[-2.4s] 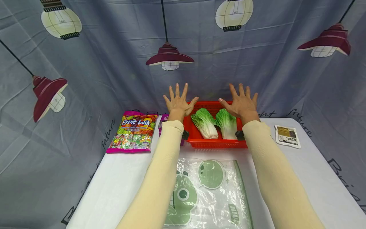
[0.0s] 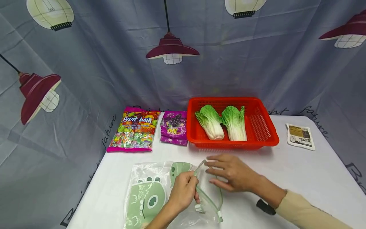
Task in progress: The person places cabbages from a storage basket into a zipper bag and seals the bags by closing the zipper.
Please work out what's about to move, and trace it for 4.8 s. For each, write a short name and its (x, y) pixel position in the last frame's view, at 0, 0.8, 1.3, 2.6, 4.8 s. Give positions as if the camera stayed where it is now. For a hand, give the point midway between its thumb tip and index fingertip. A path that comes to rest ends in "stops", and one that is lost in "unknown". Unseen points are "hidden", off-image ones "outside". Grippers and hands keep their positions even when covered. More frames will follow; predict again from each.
clear zipper bag with green dinosaur print: (170, 196) (172, 194) (171, 195) (173, 197) (188, 187)
napa cabbage with darker green leaves: (235, 123) (234, 125) (248, 109) (211, 182) (187, 207)
left hand: (201, 185) (203, 188) (202, 187) (208, 189) (217, 177)
right hand: (212, 175) (237, 121) (257, 99) (218, 183) (213, 125)

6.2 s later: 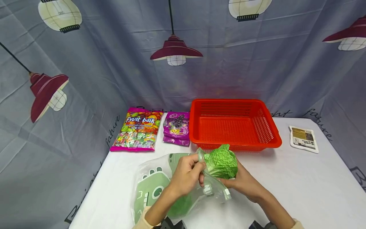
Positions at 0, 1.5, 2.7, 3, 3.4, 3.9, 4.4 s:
clear zipper bag with green dinosaur print: (178, 188) (211, 181) (215, 161) (217, 160) (219, 162) (216, 161) hidden
napa cabbage with light green leaves: (217, 165) (210, 166) (212, 157) (217, 154) (218, 159) (215, 160) hidden
left hand: (207, 168) (180, 145) (171, 143) (180, 134) (181, 135) (177, 135) unknown
right hand: (224, 162) (240, 130) (276, 142) (245, 133) (182, 139) (189, 137) unknown

